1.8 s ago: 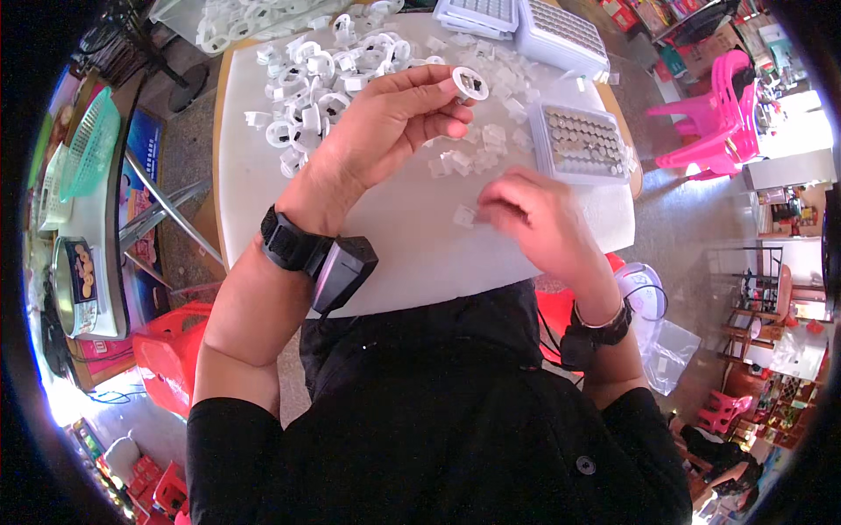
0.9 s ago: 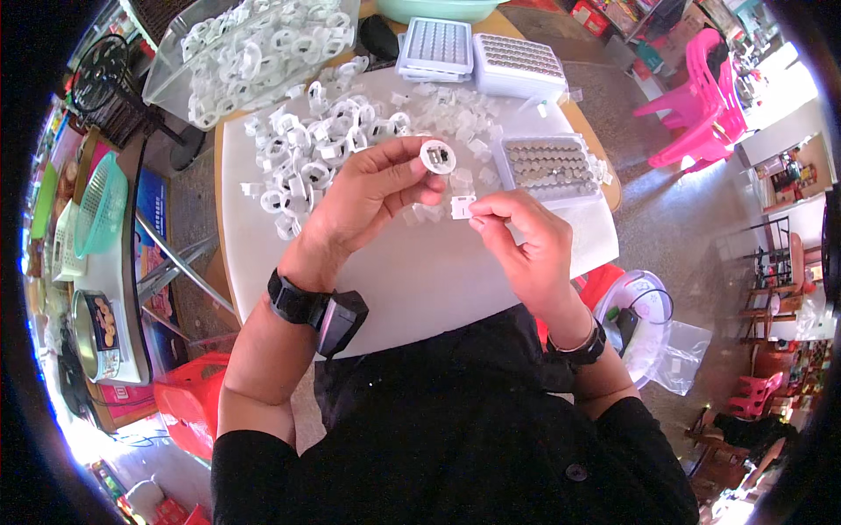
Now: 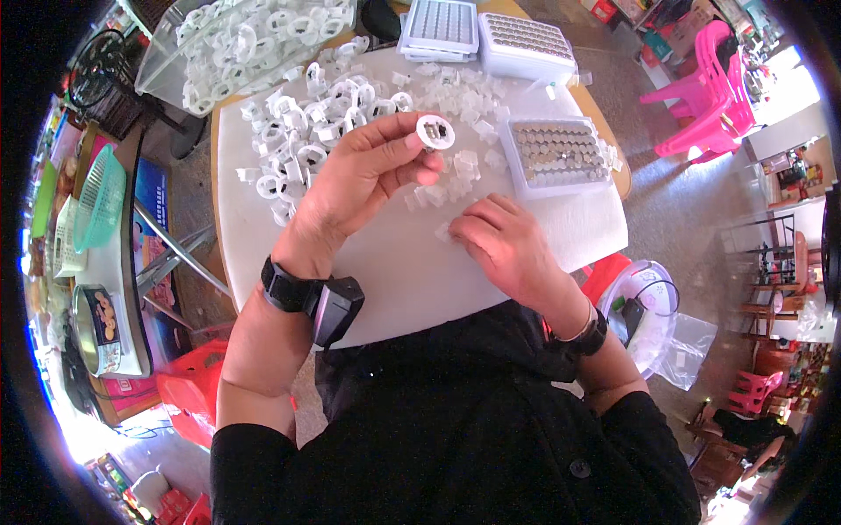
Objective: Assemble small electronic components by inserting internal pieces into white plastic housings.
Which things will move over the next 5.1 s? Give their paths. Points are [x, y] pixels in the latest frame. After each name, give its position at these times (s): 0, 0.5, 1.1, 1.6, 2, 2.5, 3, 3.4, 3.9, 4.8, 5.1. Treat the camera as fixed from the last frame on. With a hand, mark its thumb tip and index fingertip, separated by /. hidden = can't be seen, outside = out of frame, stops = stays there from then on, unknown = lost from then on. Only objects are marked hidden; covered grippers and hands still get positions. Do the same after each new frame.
white plastic ring housing: [435, 133] [436, 139] [454, 165] [455, 167] [456, 168] [462, 157] [441, 150] [464, 172] hidden hidden hidden
white plastic ring housing: hidden hidden hidden hidden hidden hidden hidden hidden [399, 114] [426, 132] [446, 137]
small translucent plastic cover: [444, 232] [447, 226] [464, 164] [465, 163] [464, 166] [463, 157] [442, 149] hidden hidden hidden hidden
left hand: [413, 134]/[434, 118] [414, 145]/[436, 121] [440, 168]/[459, 146] [440, 169]/[459, 148] [444, 172]/[460, 151] [437, 161]/[446, 143] [431, 161]/[434, 141] [432, 160]/[438, 152] [350, 97]/[364, 95] [417, 139]/[423, 126] [421, 137]/[429, 126]
right hand: [467, 242]/[459, 230] [468, 236]/[459, 227] [480, 184]/[477, 164] [482, 184]/[485, 160] [483, 180]/[482, 159] [480, 166]/[483, 145] [458, 160]/[459, 142] [486, 174]/[477, 159] [425, 125]/[428, 127] [455, 140]/[444, 135] [463, 142]/[457, 130]

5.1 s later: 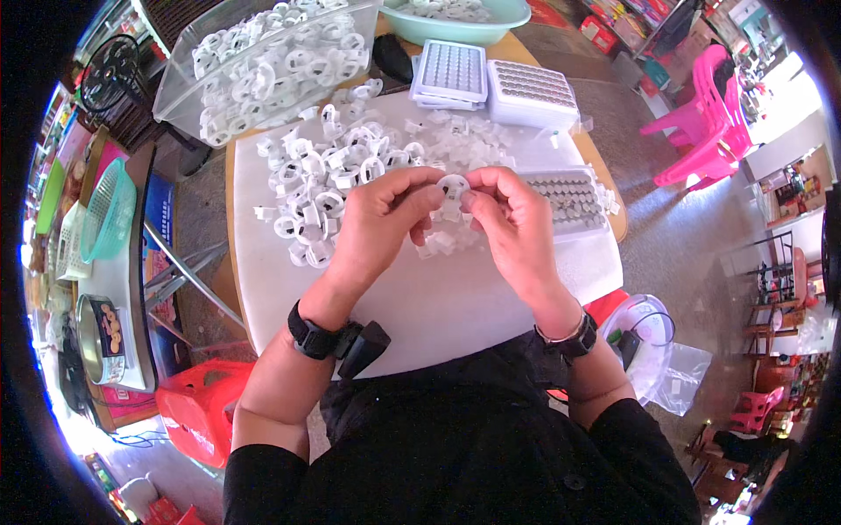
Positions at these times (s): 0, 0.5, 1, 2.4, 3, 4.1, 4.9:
white plastic ring housing: [453, 190] [441, 209] [447, 220] [458, 238] [456, 237] [466, 231] [467, 233]
silver button cell battery: hidden hidden [554, 205] [467, 239] [457, 240] hidden hidden
left hand: [431, 191]/[438, 178] [428, 206]/[441, 189] [432, 213]/[447, 199] [446, 233]/[463, 220] [446, 230]/[457, 215] [448, 223]/[468, 213] [463, 233]/[480, 215]
right hand: [470, 196]/[464, 184] [549, 198]/[550, 193] [565, 216]/[567, 210] [484, 232]/[484, 215] [566, 213]/[568, 209] [495, 232]/[499, 227] [482, 233]/[477, 215]

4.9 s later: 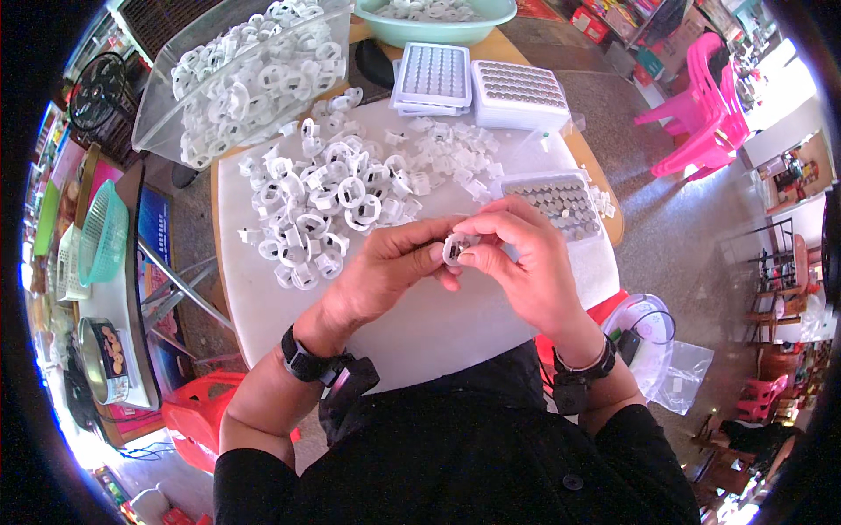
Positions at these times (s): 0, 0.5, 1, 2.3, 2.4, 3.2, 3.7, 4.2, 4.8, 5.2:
white plastic ring housing: [456, 248] [453, 256] [453, 239] [450, 235] [450, 237] [421, 194] [421, 190] [425, 194] [428, 194] [445, 221]
small translucent plastic cover: hidden hidden hidden hidden hidden hidden hidden [436, 301] [431, 303] [475, 249]
left hand: [450, 250]/[469, 228] [449, 256]/[468, 234] [436, 237]/[462, 223] [438, 232]/[459, 220] [438, 230]/[459, 218] [398, 201]/[423, 187] [391, 194]/[416, 181] [397, 195]/[423, 185] [398, 198]/[423, 187] [423, 221]/[448, 204]
right hand: [470, 250]/[465, 232] [471, 255]/[462, 246] [482, 230]/[482, 210] [457, 256]/[457, 238] [456, 257]/[456, 239] [471, 221]/[471, 215] [452, 253]/[447, 248] [469, 294]/[463, 287] [455, 305]/[449, 299] [495, 265]/[497, 248]

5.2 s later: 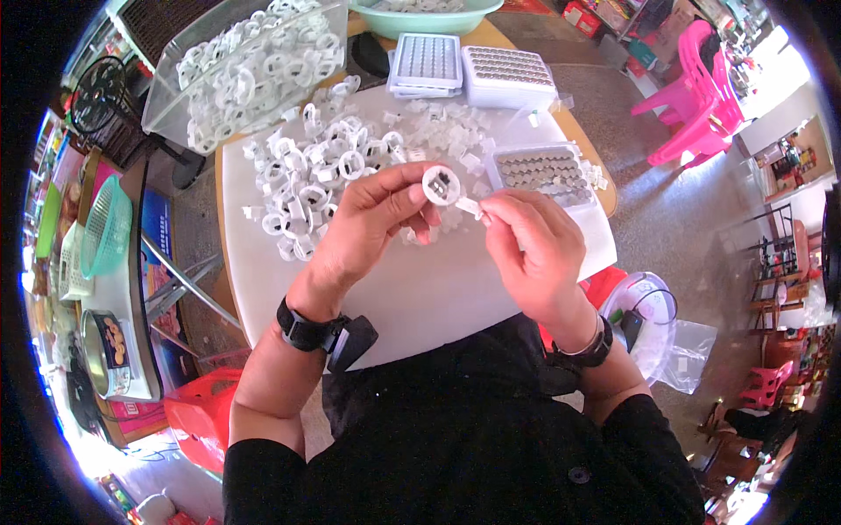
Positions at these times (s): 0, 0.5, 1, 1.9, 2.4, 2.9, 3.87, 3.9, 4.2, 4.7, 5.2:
white plastic ring housing: [440, 185] [449, 202] [447, 205] [451, 201] [437, 196] [471, 210] hidden hidden hidden hidden hidden
white plastic ring housing: hidden hidden hidden hidden hidden hidden [414, 193] [421, 193] [446, 198] [460, 188] [423, 183]
small translucent plastic cover: [469, 206] [455, 201] [452, 201] [453, 200] [438, 195] hidden hidden hidden hidden hidden hidden
left hand: [419, 184]/[442, 170] [434, 202]/[455, 188] [438, 208]/[455, 191] [437, 204]/[448, 183] [432, 206]/[429, 192] [437, 205]/[438, 201] [389, 161]/[399, 155] [395, 166]/[405, 158] [427, 193]/[436, 186] [433, 195]/[440, 172] [410, 183]/[420, 167]
right hand: [490, 224]/[490, 203] [474, 227]/[474, 201] [471, 235]/[461, 200] [466, 207]/[467, 189] [450, 201]/[450, 191] [483, 210]/[479, 199] [439, 190]/[431, 188] [450, 183]/[441, 183] [467, 195]/[447, 196] [472, 185]/[469, 181] [573, 174]/[570, 166]

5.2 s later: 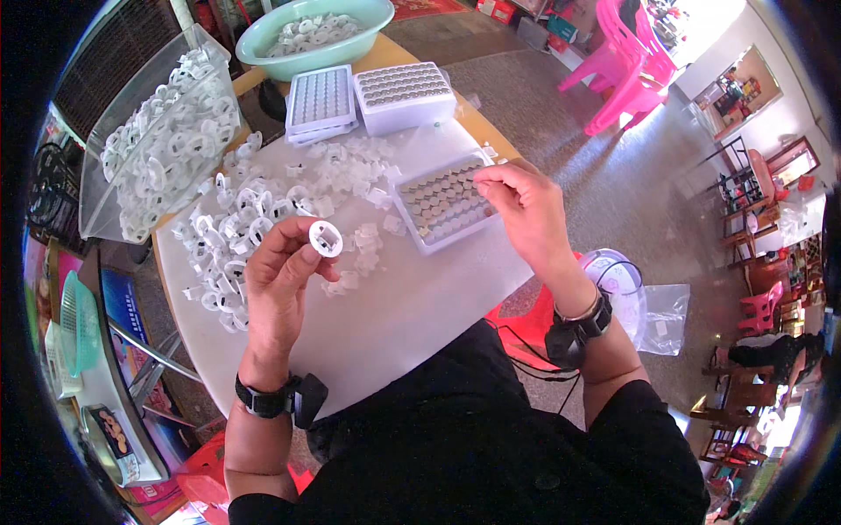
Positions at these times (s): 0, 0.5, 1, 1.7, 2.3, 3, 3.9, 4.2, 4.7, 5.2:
white plastic ring housing: [325, 239] [341, 247] [350, 260] [359, 270] [357, 273] [344, 260] [331, 258] [337, 261] [354, 261] [359, 267]
silver button cell battery: hidden [469, 196] [353, 261] [360, 273] [358, 275] [346, 262] [333, 261] hidden hidden hidden
silver button cell battery: hidden hidden hidden hidden hidden hidden [486, 210] [483, 212] [357, 260] [359, 263]
left hand: [311, 244]/[320, 222] [322, 249]/[337, 229] [332, 260]/[358, 239] [343, 271]/[366, 247] [337, 272]/[366, 255] [322, 260]/[351, 244] [314, 261]/[333, 237] [322, 267]/[339, 242] [335, 262]/[360, 241] [347, 259]/[355, 219]
right hand: [484, 184]/[479, 177] [475, 197]/[472, 188] [369, 256]/[369, 251] [369, 270]/[368, 254] [366, 275]/[363, 259] [374, 256]/[366, 230] [499, 215]/[495, 208] [493, 215]/[490, 208] [373, 257]/[369, 247] [370, 252]/[356, 234]

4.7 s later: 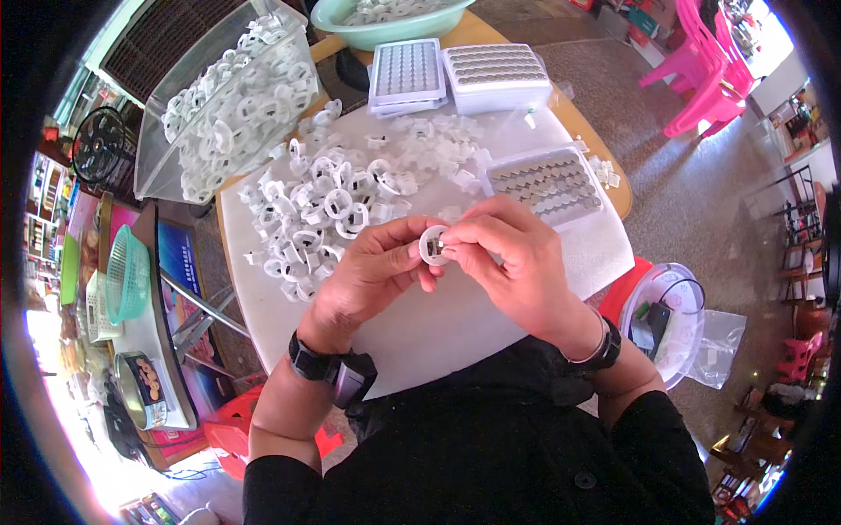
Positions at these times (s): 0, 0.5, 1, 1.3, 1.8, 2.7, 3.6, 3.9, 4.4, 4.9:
white plastic ring housing: [436, 245] [440, 252] [433, 267] [432, 265] [430, 262] [429, 238] [431, 232] [428, 236] [424, 249] [420, 217]
left hand: [417, 244]/[445, 225] [429, 242]/[440, 200] [433, 260]/[449, 214] [431, 257]/[451, 224] [424, 256]/[449, 236] [414, 231]/[434, 209] [415, 229]/[432, 211] [416, 229]/[432, 209] [402, 218]/[431, 222] [398, 222]/[422, 200]
right hand: [458, 245]/[456, 234] [456, 238]/[443, 218] [448, 262]/[446, 252] [448, 259]/[434, 247] [443, 253]/[433, 243] [441, 244]/[436, 216] [445, 245]/[441, 206] [435, 253]/[428, 222] [445, 228]/[434, 220] [451, 218]/[449, 213]

